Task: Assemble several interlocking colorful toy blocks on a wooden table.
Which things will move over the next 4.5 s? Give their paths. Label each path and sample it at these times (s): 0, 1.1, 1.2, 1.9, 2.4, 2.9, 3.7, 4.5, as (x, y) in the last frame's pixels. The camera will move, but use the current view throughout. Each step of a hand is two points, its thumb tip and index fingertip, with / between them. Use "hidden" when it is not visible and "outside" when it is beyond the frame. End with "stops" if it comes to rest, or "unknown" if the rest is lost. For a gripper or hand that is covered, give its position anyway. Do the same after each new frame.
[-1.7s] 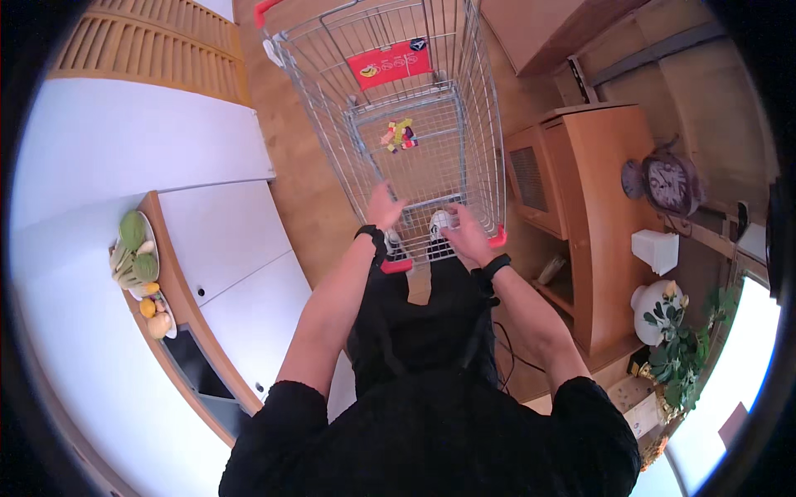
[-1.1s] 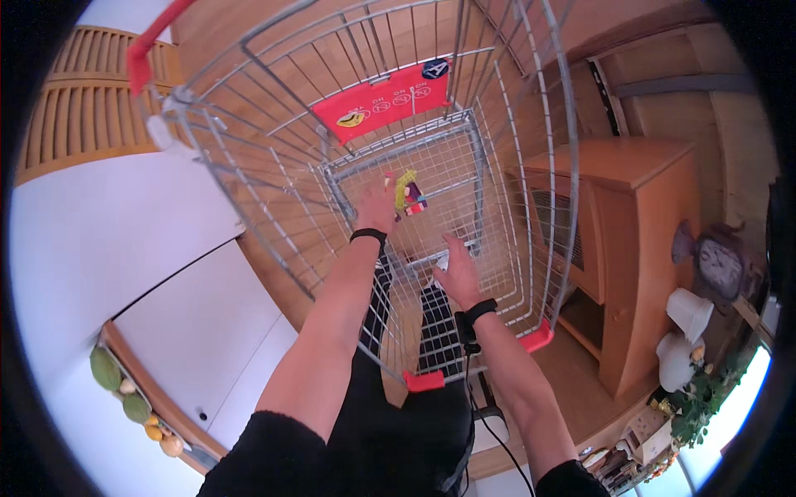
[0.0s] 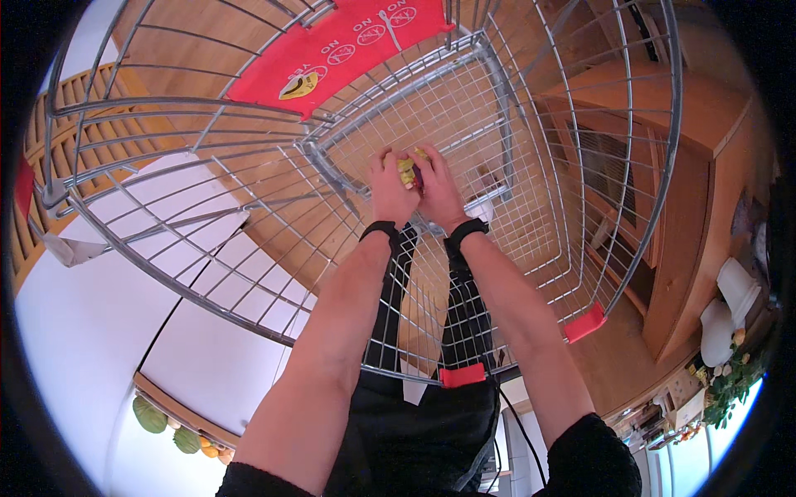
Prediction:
purple, yellow and red block cluster: (417, 178) (448, 204) (460, 218) (562, 385) (564, 427) (569, 428) (613, 393) (623, 395)
lime green chassis block: (405, 171) (431, 208) (444, 222) (560, 391) (567, 434) (573, 434) (619, 396) (630, 399)
left hand: (413, 183)/(402, 154) (429, 221)/(426, 199) (438, 233)/(437, 213) (547, 392)/(570, 374) (557, 433)/(572, 420) (567, 430)/(575, 420) (610, 398)/(616, 384) (622, 404)/(628, 391)
right hand: (410, 186)/(411, 150) (439, 214)/(438, 192) (453, 230)/(452, 209) (558, 389)/(577, 382) (562, 431)/(573, 428) (569, 431)/(577, 431) (611, 392)/(617, 387) (620, 393)/(625, 387)

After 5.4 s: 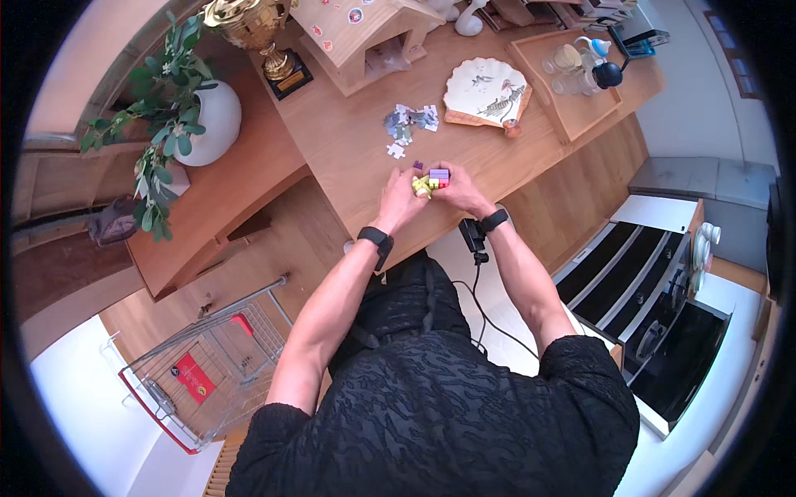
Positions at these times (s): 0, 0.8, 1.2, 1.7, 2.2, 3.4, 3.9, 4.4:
purple, yellow and red block cluster: (439, 178) (420, 156) (437, 177) hidden hidden (449, 166) stops
small purple block: hidden hidden hidden (462, 137) (462, 137) (456, 134) (459, 143) (453, 153)
lime green chassis block: (422, 185) (409, 166) (421, 182) (427, 165) stops
lime wheeled base block: hidden hidden (420, 194) (435, 187) stops
short lime and purple block: (418, 165) (399, 149) (399, 149) (398, 148) (416, 160) stops
left hand: (426, 192)/(419, 173) (406, 178)/(399, 160) (410, 203)/(403, 177) (404, 206)/(391, 172) (408, 205)/(388, 165) (429, 148)/(421, 131) (426, 171)/(422, 147) (444, 237)/(443, 208)
right hand: (428, 191)/(425, 174) (411, 175)/(406, 156) (437, 180)/(426, 163) (426, 168)/(412, 142) (431, 176)/(416, 155) (460, 135)/(442, 125) (459, 145)/(445, 136) (465, 157)/(453, 145)

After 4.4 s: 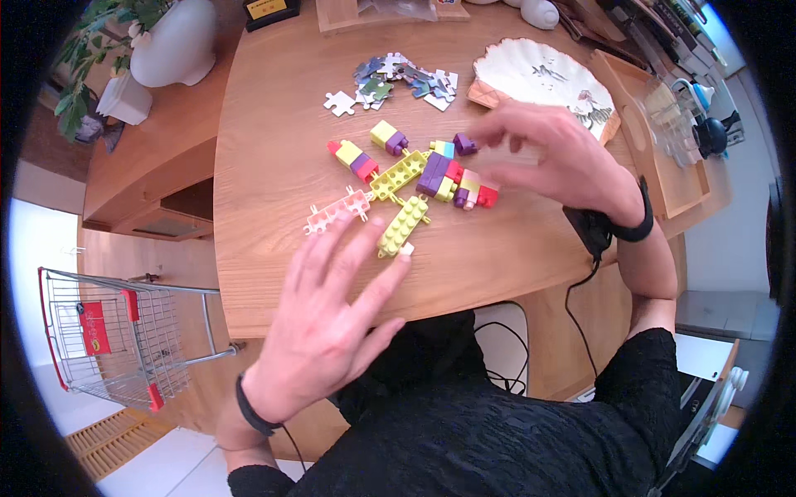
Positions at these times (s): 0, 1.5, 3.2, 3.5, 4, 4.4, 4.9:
red, pink, yellow and purple block cluster: (475, 191) (362, 224) (387, 238) (390, 243) (374, 238) (381, 243) (348, 232)
purple, yellow and red block cluster: (439, 176) (446, 183) (425, 244) (428, 246) (421, 243) (424, 246) (421, 226)
left hand: (391, 323)/(405, 259) (339, 242)/(340, 195) (383, 260)/(362, 212) (393, 266)/(365, 216) (383, 265)/(349, 209) (389, 270)/(359, 216) (354, 249)/(335, 204)
right hand: (490, 174)/(472, 138) (477, 202)/(457, 160) (431, 271)/(423, 210) (429, 271)/(424, 215) (424, 275)/(410, 205) (426, 280)/(419, 218) (427, 262)/(413, 180)

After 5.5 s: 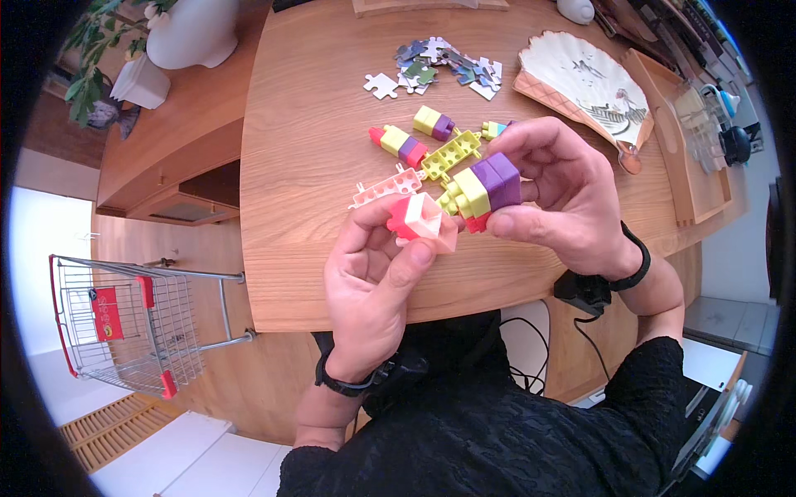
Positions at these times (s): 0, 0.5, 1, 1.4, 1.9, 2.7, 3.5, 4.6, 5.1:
red, pink, yellow and purple block cluster: (419, 222) (426, 229) (433, 238) (436, 229) (433, 191) (379, 196) (431, 223) (438, 225) (447, 231)
purple, yellow and red block cluster: (486, 190) (481, 210) (481, 221) (482, 214) (459, 229) (399, 229) (433, 251) (409, 247) (427, 259)
small purple block: (517, 133) (517, 133) (517, 133) (517, 133) (517, 133) (519, 138) (505, 179) (492, 211) (494, 225)
left hand: (424, 240)/(402, 190) (438, 260)/(410, 204) (451, 273)/(420, 219) (451, 258)/(421, 211) (437, 243)/(420, 203) (381, 240)/(355, 186) (416, 260)/(393, 204) (420, 262)/(404, 206) (431, 270)/(420, 212)
right hand: (496, 226)/(486, 143) (490, 241)/(490, 169) (492, 257)/(496, 184) (488, 250)/(488, 189) (480, 243)/(472, 219) (520, 155)/(514, 124) (528, 188)/(506, 143) (502, 240)/(504, 195) (499, 250)/(497, 203)

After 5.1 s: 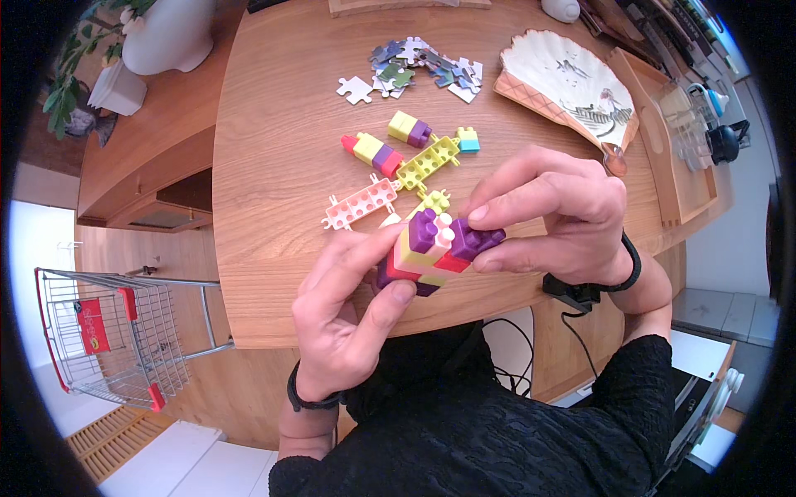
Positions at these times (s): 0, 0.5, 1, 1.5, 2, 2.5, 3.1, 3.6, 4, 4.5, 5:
red, pink, yellow and purple block cluster: (425, 244) (428, 242) (428, 248) (418, 242) (350, 265) (374, 255) (407, 267) (422, 272) (412, 274) (423, 283) (426, 289)
purple, yellow and red block cluster: (405, 273) (409, 279) (408, 282) (403, 272) (371, 303) (353, 286) (372, 296) (387, 299) (363, 275) (374, 298) (377, 302)
small purple block: (474, 240) (470, 233) (473, 241) (462, 229) (377, 250) (410, 241) (443, 239) (439, 234) (428, 245) (435, 251) (441, 259)
small lime and blue block: (468, 139) (468, 139) (468, 139) (468, 139) (468, 139) (481, 146) (474, 185) (479, 228) (467, 237) (460, 254) (462, 263)
left hand: (409, 284)/(397, 225) (411, 288)/(398, 228) (408, 289)/(399, 229) (404, 279)/(386, 220) (356, 287)/(333, 230) (376, 280)/(349, 229) (422, 285)/(392, 242) (416, 292)/(410, 247) (406, 297)/(410, 260) (414, 295)/(428, 276) (423, 305)/(436, 288)
right hand: (480, 264)/(477, 217) (474, 262)/(466, 212) (476, 273)/(480, 225) (472, 269)/(468, 196) (508, 129)/(496, 103) (489, 163)/(486, 130) (491, 186)/(464, 153) (491, 241)/(487, 202) (481, 264)/(479, 226) (478, 274)/(478, 245) (478, 276)/(483, 256)

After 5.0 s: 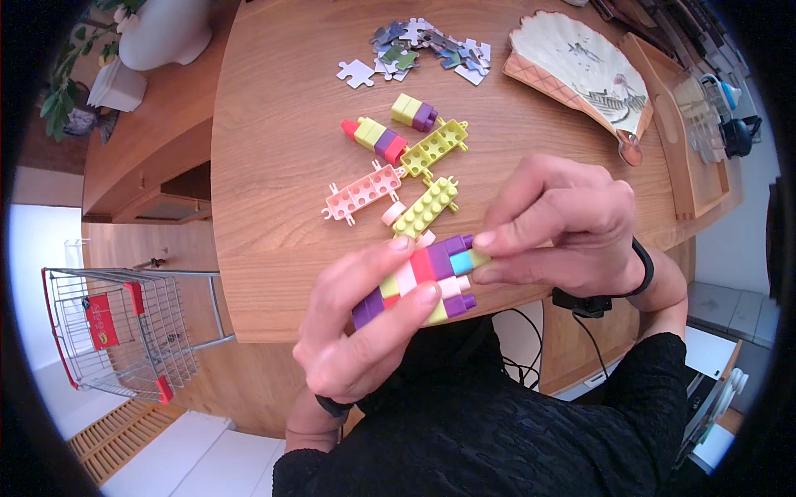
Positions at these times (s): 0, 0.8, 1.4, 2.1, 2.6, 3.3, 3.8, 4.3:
red, pink, yellow and purple block cluster: (430, 286) (345, 230) (315, 192) (299, 199) (324, 201) (303, 187) (305, 196) (305, 198)
purple, yellow and red block cluster: (378, 299) (322, 265) (324, 236) (320, 237) (338, 242) (323, 228) (325, 237) (327, 240)
small purple block: (446, 253) (390, 218) (334, 163) (317, 173) (349, 181) (322, 164) (327, 175) (327, 178)
small lime and blue block: (468, 261) (381, 194) (315, 147) (298, 155) (334, 160) (306, 143) (311, 154) (309, 156)
lime green chassis block: (434, 148) (434, 148) (450, 147) (460, 135) (447, 161) (448, 163) (452, 173) (454, 177)
pink chassis block: (363, 193) (363, 193) (367, 184) (367, 165) (376, 184) (366, 193) (367, 203) (367, 206)
left hand: (428, 301)/(440, 286) (358, 258)/(320, 212) (289, 235)/(309, 180) (300, 230)/(307, 180) (323, 239)/(313, 201) (302, 214)/(311, 187) (294, 229)/(300, 183) (297, 235)/(302, 184)
right hand: (485, 273)/(490, 252) (521, 131)/(502, 102) (489, 152)/(475, 120) (497, 123)/(488, 140) (481, 136)/(470, 167) (480, 145)/(474, 154) (479, 153)/(483, 165) (477, 170)/(493, 171)

